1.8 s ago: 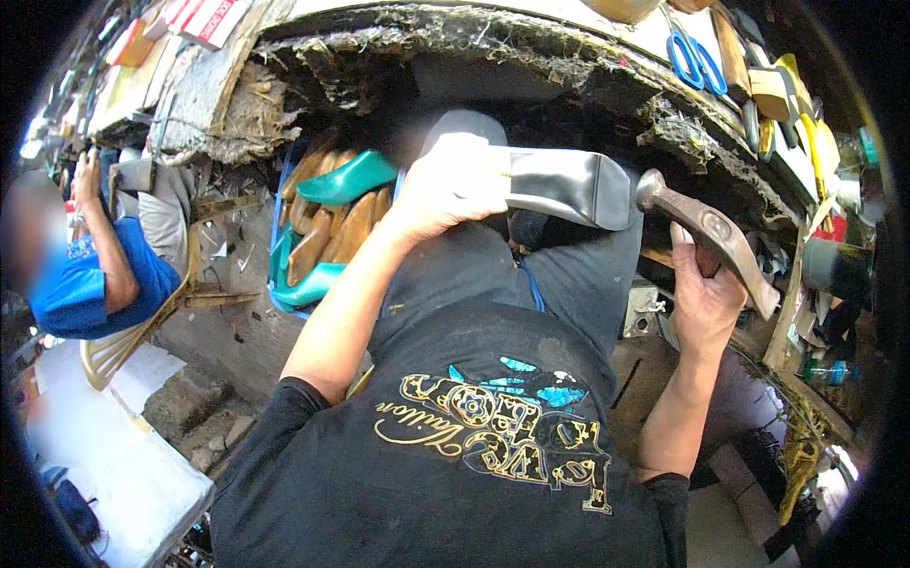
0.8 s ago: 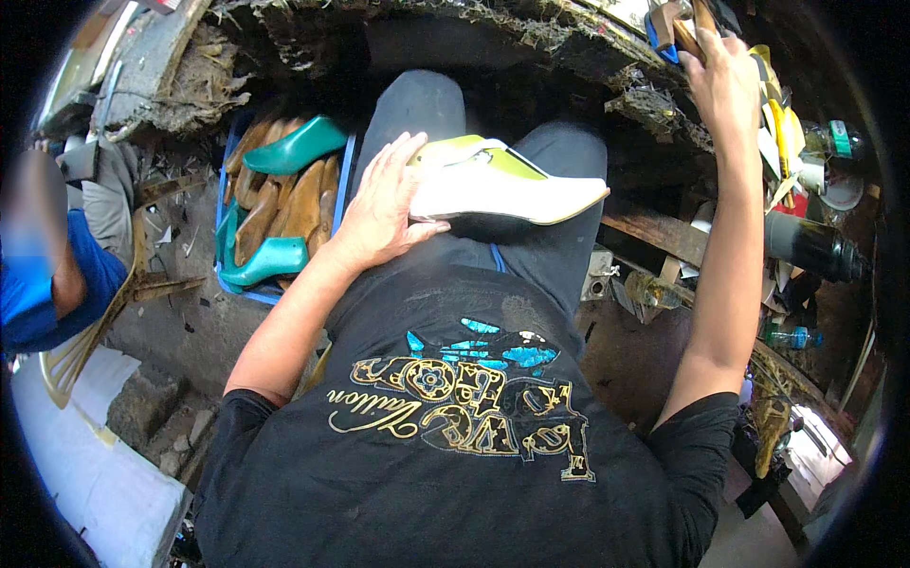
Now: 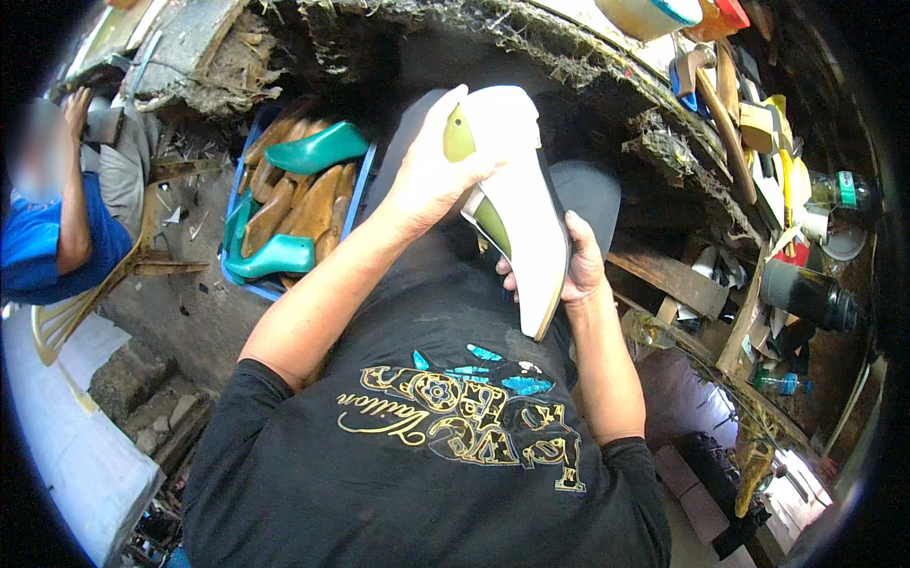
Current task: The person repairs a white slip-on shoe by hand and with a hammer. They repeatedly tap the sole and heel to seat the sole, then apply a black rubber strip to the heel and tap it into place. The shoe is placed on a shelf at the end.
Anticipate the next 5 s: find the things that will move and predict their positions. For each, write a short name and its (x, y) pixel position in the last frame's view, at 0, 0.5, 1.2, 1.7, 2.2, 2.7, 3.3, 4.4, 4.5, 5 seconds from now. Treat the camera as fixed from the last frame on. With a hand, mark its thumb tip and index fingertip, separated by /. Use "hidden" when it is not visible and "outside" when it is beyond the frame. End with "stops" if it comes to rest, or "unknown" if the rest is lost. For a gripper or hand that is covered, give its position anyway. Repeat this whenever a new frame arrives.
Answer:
white shoe on a green last: (518, 206) (523, 196) (526, 206) (524, 187) (499, 225) stops
white block heel with black tip: hidden hidden hidden hidden outside (463, 99) (536, 170) (544, 155) stops
left hand: (502, 163)/(460, 95) (513, 158)/(474, 89) (532, 206)/(541, 161) (513, 221)/(492, 184) unknown
right hand: (576, 211)/(508, 220) (577, 206)/(510, 211) (581, 113)/(595, 104) unknown

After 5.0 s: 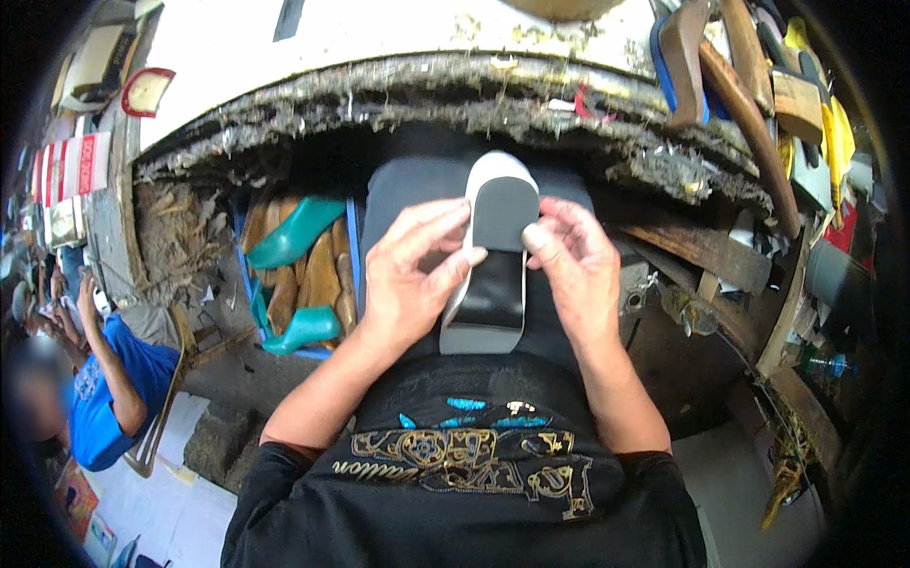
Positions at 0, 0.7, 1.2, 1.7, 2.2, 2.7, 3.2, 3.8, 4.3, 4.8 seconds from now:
white shoe on a green last: (489, 270) (488, 249) (488, 255) (489, 255) (490, 250) (506, 254) (493, 273) (490, 265) (510, 236) (501, 243)
cobbler's hammer with wooden handle: (731, 97) (731, 97) (731, 97) (731, 97) (731, 97) (731, 97) (731, 97) (731, 97) (723, 59) (535, 274)
white block heel with black tip: (505, 213) (498, 187) (499, 192) (500, 191) (502, 189) (462, 226) (443, 296) (439, 286) (451, 237) (445, 248)
left hand: (476, 259)/(468, 207) (463, 294)/(449, 235) (487, 240)/(488, 130) (492, 244)/(480, 126) (444, 275)/(433, 232) (432, 299)/(392, 174) (439, 321)/(445, 259) (452, 314)/(451, 246) (462, 277)/(452, 208) (460, 285)/(452, 220)
right hand: (532, 236)/(540, 211) (457, 263)/(525, 238) (462, 267)/(528, 242) (461, 266)/(527, 240) (466, 267)/(529, 241) (502, 297)/(524, 227) (512, 313)/(495, 252) (478, 322)/(478, 257) (752, 118)/(765, 100) (514, 326)/(533, 292)

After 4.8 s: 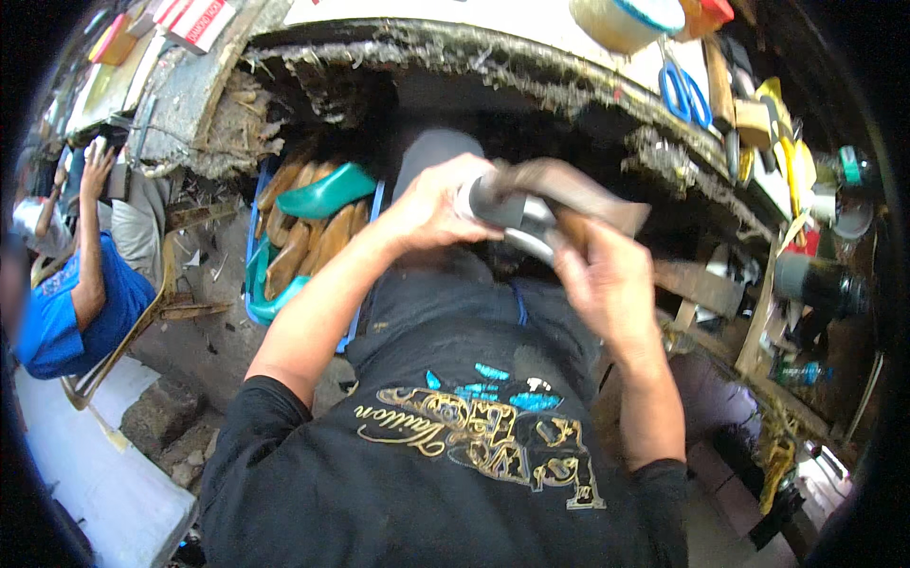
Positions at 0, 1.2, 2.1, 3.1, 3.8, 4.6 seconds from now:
white shoe on a green last: (523, 227) (527, 224) (496, 261) (519, 227) (513, 229) (522, 214)
cobbler's hammer with wooden handle: (572, 216) (671, 244) (713, 113) (706, 124) stops
white block heel with black tip: (493, 200) (478, 196) (434, 284) (524, 273) (528, 275) (568, 193)
left hand: (496, 239)/(501, 182) (480, 231)/(487, 178) (478, 241)/(490, 191) (506, 217)/(507, 208) (505, 211)/(507, 213) (525, 184)/(529, 156)
right hand: (557, 246)/(573, 221) (595, 249)/(603, 242) (705, 122)/(726, 117) (536, 219)/(512, 219) (560, 215)/(523, 231) (571, 144)/(550, 150)

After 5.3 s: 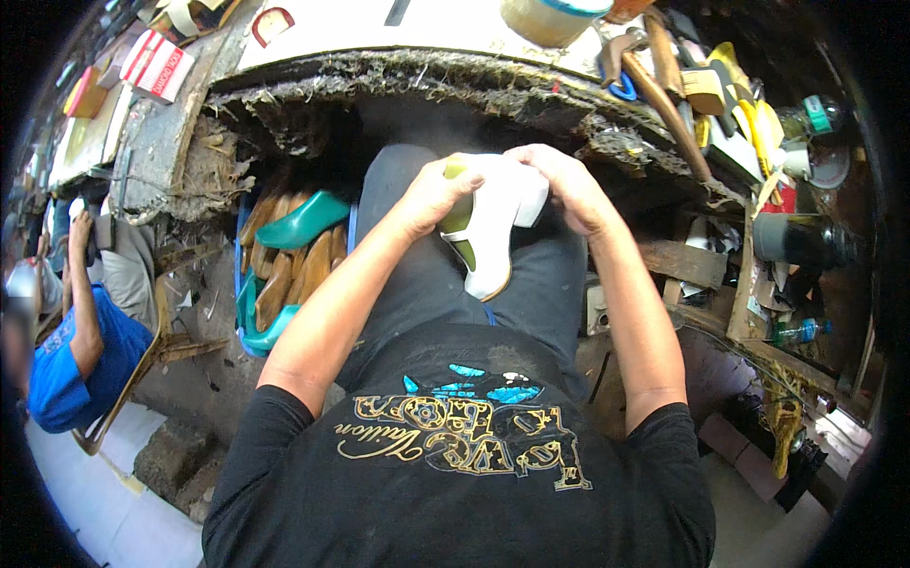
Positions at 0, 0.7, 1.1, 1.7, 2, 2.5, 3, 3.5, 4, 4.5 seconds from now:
white shoe on a green last: (488, 220) (569, 245) hidden hidden hidden hidden hidden hidden hidden hidden
white block heel with black tip: (530, 199) (615, 302) (807, 182) hidden hidden hidden hidden hidden hidden hidden
left hand: (487, 178)/(490, 173) (490, 263)/(473, 189) (547, 228)/(548, 138) (432, 223)/(435, 209) (433, 217)/(440, 207) (434, 204)/(441, 197) (404, 113)/(389, 123) unknown
right hand: (527, 158)/(512, 157) (633, 284)/(620, 223) (831, 175)/(820, 133) unknown

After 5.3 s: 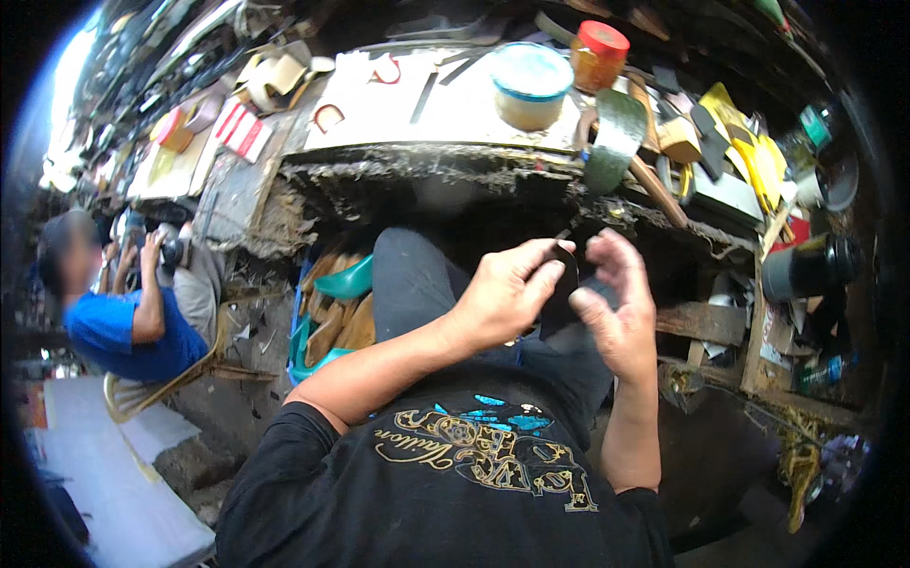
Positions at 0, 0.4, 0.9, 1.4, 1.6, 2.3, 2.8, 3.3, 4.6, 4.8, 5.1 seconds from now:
black rubber sole with glossy green back: (560, 284) (550, 309) (534, 275) (514, 267) (505, 255) (537, 298) (526, 293) (515, 294) stops
small white tapered heel: hidden hidden (353, 65) (330, 73) (317, 71) (482, 232) (474, 234) (511, 223) (517, 228) stops
left hand: (561, 271)/(570, 252) (323, 110)/(317, 105) (350, 65)/(350, 52) (324, 69)/(308, 57) (320, 84)/(317, 62) (479, 229)/(478, 216) (470, 225)/(475, 206) (497, 219)/(502, 189) (508, 223)/(511, 195) stops
right hand: (571, 293)/(588, 247) (553, 317)/(550, 300) (537, 281)/(535, 268) (515, 267)/(511, 255) (509, 262)/(505, 251) (539, 300)/(537, 284) (528, 292)/(525, 278) (520, 295)/(520, 287) stops

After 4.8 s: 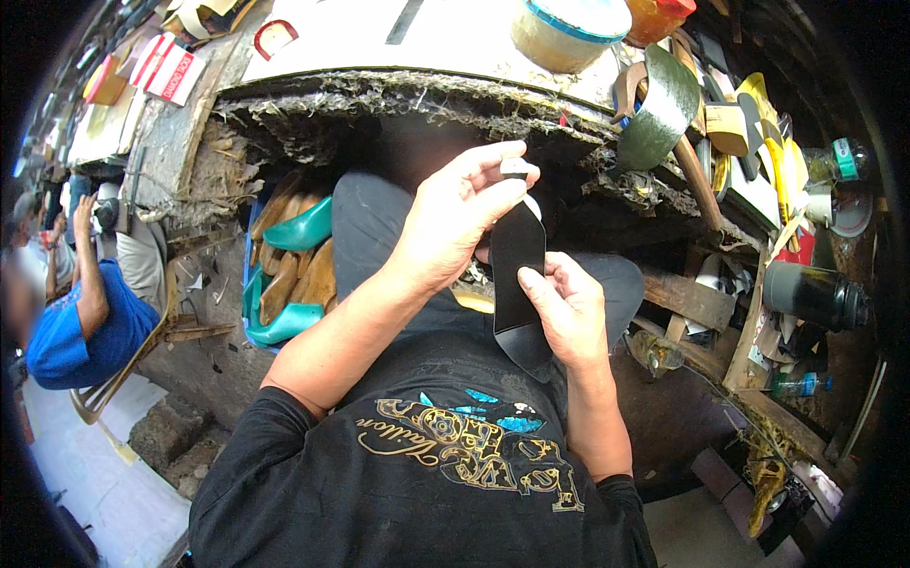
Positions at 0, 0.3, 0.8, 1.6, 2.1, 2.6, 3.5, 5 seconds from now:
black rubber sole with glossy green back: (520, 277) (516, 278) (510, 279) (509, 278) (507, 282) (504, 286) (534, 288) (535, 292)
small white tapered heel: (522, 190) (519, 193) (496, 186) (504, 175) (501, 188) (498, 198) (512, 230) hidden
left hand: (516, 188)/(518, 149) (513, 181)/(513, 156) (480, 176)/(531, 205) (472, 150)/(521, 170) (473, 153)/(522, 169) (476, 156)/(520, 173) (521, 205)/(517, 199) (537, 208)/(538, 210)
right hand: (520, 275)/(519, 263) (518, 273)/(514, 257) (512, 272)/(504, 259) (513, 249)/(501, 231) (510, 248)/(498, 238) (510, 247)/(500, 238) (558, 248)/(499, 253) (541, 260)/(525, 236)

